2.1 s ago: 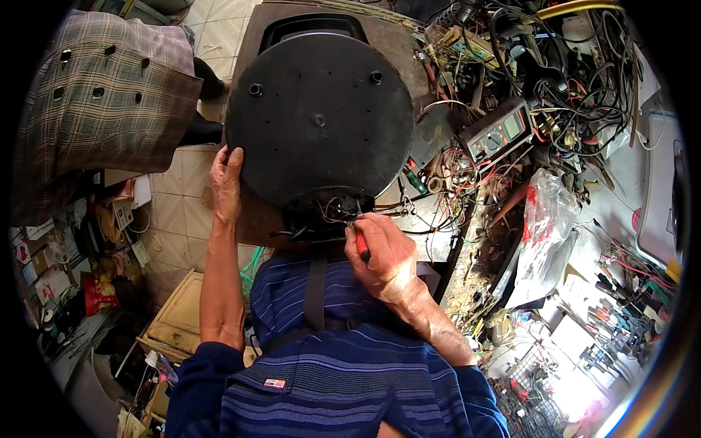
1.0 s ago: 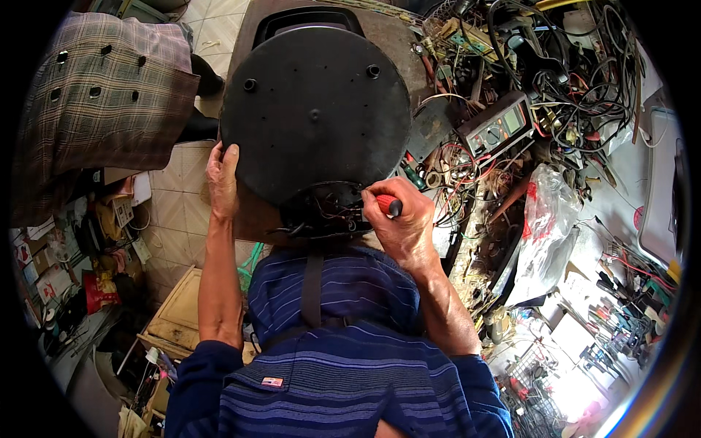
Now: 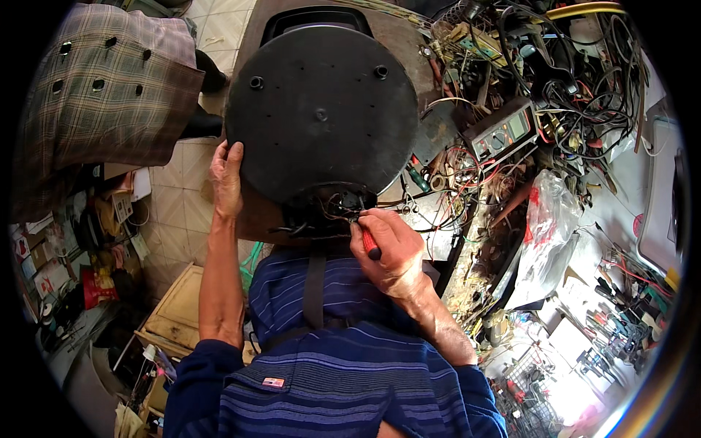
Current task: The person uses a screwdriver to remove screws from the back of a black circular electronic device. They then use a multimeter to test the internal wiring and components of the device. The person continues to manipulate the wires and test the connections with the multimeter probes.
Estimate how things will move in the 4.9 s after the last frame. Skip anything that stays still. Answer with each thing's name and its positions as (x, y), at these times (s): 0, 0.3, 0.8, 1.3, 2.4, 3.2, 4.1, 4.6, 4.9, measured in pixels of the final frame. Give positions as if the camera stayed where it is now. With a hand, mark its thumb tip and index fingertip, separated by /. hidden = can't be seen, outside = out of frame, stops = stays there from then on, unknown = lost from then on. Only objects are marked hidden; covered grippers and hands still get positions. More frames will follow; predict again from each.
red-handled screwdriver: (368, 241) (369, 216) (410, 235) (386, 268) (384, 221) (374, 282) (362, 236) (406, 209) (382, 227)
right hand: (354, 229)/(363, 218) (354, 208)/(363, 202) (394, 222)/(398, 214) (368, 254)/(379, 245) (365, 212)/(370, 207) (359, 263)/(367, 253) (349, 223)/(355, 213) (381, 200)/(383, 199) (362, 214)/(372, 207)

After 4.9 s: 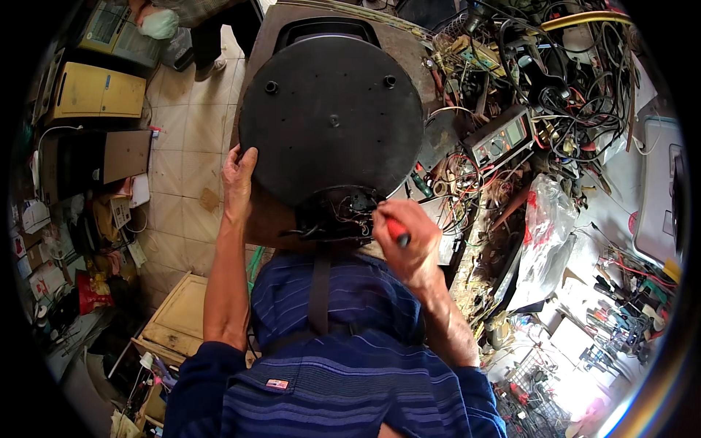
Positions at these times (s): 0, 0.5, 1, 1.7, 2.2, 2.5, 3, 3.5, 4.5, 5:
red-handled screwdriver: (393, 228) (397, 273) (416, 264) (432, 266) (409, 288) (421, 285) (426, 274) (418, 271) (404, 274) (437, 257)
black circular electric appliance: (333, 123) (333, 122) (356, 126) (381, 123) (398, 120) (401, 120) (381, 116) (393, 131) (379, 112) (360, 113)
left hand: (251, 150)/(249, 141) (231, 135)/(246, 145) (233, 136)/(241, 150) (234, 127)/(231, 119) (242, 95)/(232, 95) (248, 91)/(233, 84) (230, 93)/(229, 86) (252, 121)/(237, 83) (258, 86)/(243, 58) (229, 103)/(228, 84)
right hand: (374, 216)/(383, 209) (369, 271)/(392, 249) (393, 264)/(416, 249) (413, 271)/(427, 259) (385, 296)/(407, 280) (394, 291)/(420, 276) (401, 274)/(426, 262) (397, 270)/(419, 261) (386, 271)/(410, 263) (424, 255)/(436, 252)

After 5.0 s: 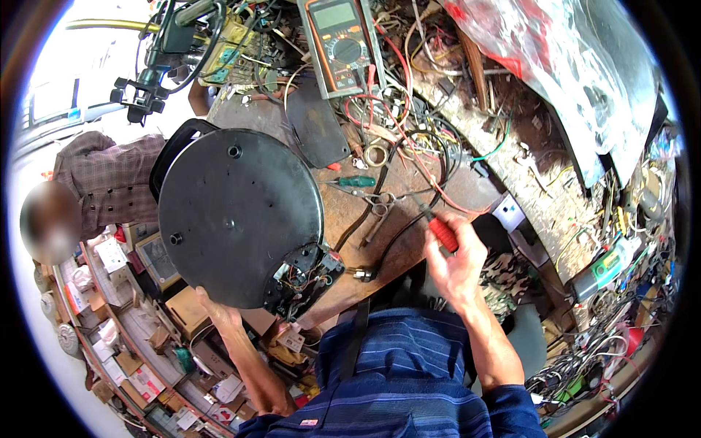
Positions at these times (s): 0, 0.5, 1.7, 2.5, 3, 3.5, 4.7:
red-handled screwdriver: (438, 228) hidden (429, 169) stops
green-handled screwdriver: (355, 182) (355, 182) (388, 207) (344, 298) (335, 281) (323, 270) (279, 266)
left hand: (197, 288)/(204, 267) (219, 286)/(232, 268) (199, 281)/(212, 270) (182, 296)/(185, 280) (173, 296)/(178, 276) (174, 296)/(177, 275) (220, 278)/(233, 261)
right hand: (429, 235)/(441, 219) (393, 182)/(392, 162) (394, 213)/(396, 200) (341, 300)/(345, 283) (330, 299)/(339, 280) (316, 290)/(323, 273) (283, 267)/(297, 264)

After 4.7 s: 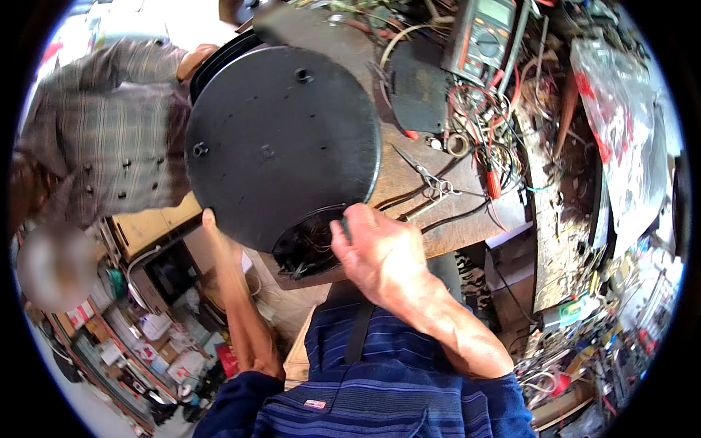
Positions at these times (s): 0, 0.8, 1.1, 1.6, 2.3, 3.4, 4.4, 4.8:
green-handled screwdriver: (346, 227) (343, 239) (325, 253) (334, 223) (343, 235) (357, 259) (350, 241) (326, 249)
black circular electric appliance: (267, 152) (254, 158) (256, 158) (250, 160) (250, 160) (250, 160) (274, 149) (279, 145)
left hand: (205, 209)/(221, 191) (225, 198)/(246, 187) (230, 198)/(249, 189) (251, 248)/(264, 242) (288, 266)/(288, 260) (271, 259)/(271, 245) (238, 212)/(260, 206) (243, 213)/(263, 208)
right hand: (337, 227)/(356, 227) (322, 239)/(339, 242) (318, 242)/(333, 247) (313, 231)/(329, 234) (319, 235)/(328, 230) (342, 252)/(341, 244) (332, 236)/(342, 230) (321, 245)/(331, 247)

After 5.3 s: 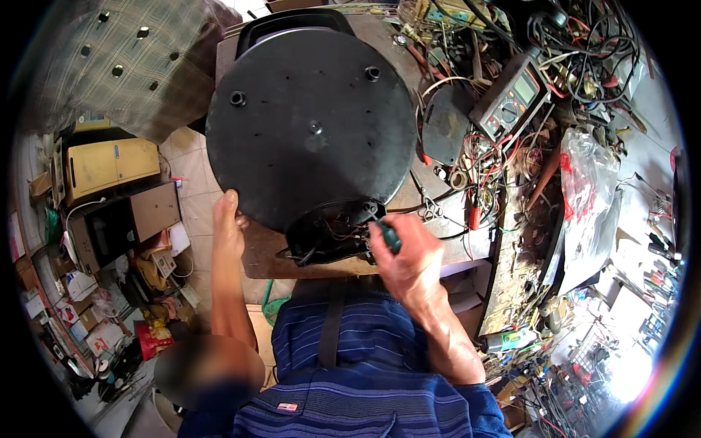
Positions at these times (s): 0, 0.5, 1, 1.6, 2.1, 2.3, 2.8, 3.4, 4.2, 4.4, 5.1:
red-handled screwdriver: (474, 214) (474, 214) (474, 214) (474, 214) (474, 214) (474, 214) (474, 214) (474, 214) (474, 214) (480, 208) (492, 241)
green-handled screwdriver: (389, 237) (410, 244) (427, 275) (411, 276) (413, 270) (414, 268) (435, 274) (477, 193) (440, 184) stops
black circular electric appliance: (315, 129) (335, 126) (353, 128) (360, 130) (353, 132) (330, 130) (314, 141) (304, 143) stops
left hand: (227, 189)/(245, 197) (208, 197)/(222, 193) (201, 218)/(204, 195) (204, 235)/(194, 203) (209, 226)/(196, 194) (198, 213)/(201, 191) (221, 215)/(236, 199) (218, 218)/(233, 218) (294, 280)/(288, 267) (315, 271)/(315, 259) (334, 261)/(342, 237)
right hand: (372, 225)/(385, 221) (396, 234)/(412, 227) (423, 265)/(441, 252) (422, 269)/(437, 257) (422, 265)/(438, 249) (416, 264)/(433, 248) (419, 272)/(433, 256) (475, 199)/(475, 191) (480, 204)/(489, 196) (470, 210)/(484, 204) (490, 248)/(493, 243)

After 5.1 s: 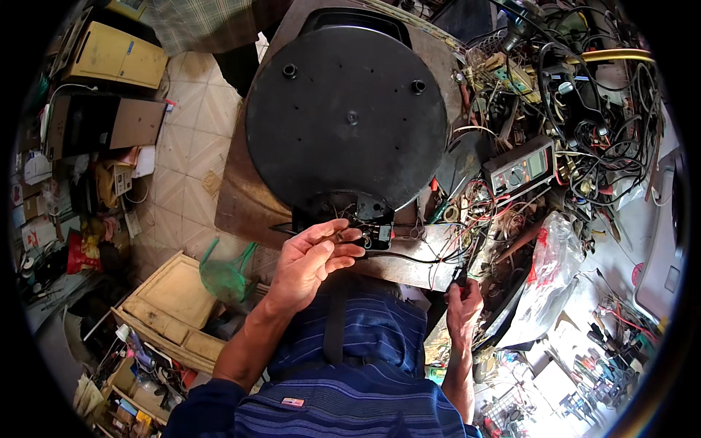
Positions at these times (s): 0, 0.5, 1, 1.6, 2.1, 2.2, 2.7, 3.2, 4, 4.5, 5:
red-handled screwdriver: (460, 278) (408, 298) (392, 304) (397, 312) (414, 310) (419, 310) (418, 314) (420, 301) (455, 259) (409, 137) (341, 60)
left hand: (329, 240)/(344, 221) (338, 259)/(346, 247) (333, 271)/(341, 264) (321, 280)/(329, 276) (319, 268)/(326, 264) (321, 268)/(330, 264) (337, 243)/(359, 241) (350, 227)/(373, 230) (231, 185)/(239, 184) (265, 174)/(263, 168) (266, 172)/(264, 162)
right hand: (455, 284)/(457, 281) (397, 299)/(401, 288) (387, 313)/(389, 296) (385, 318)/(390, 295) (397, 319)/(421, 299) (401, 319)/(427, 298) (393, 314)/(434, 300) (397, 300)/(434, 289) (441, 260)/(468, 252) (392, 164)/(438, 134) (326, 89)/(358, 49)

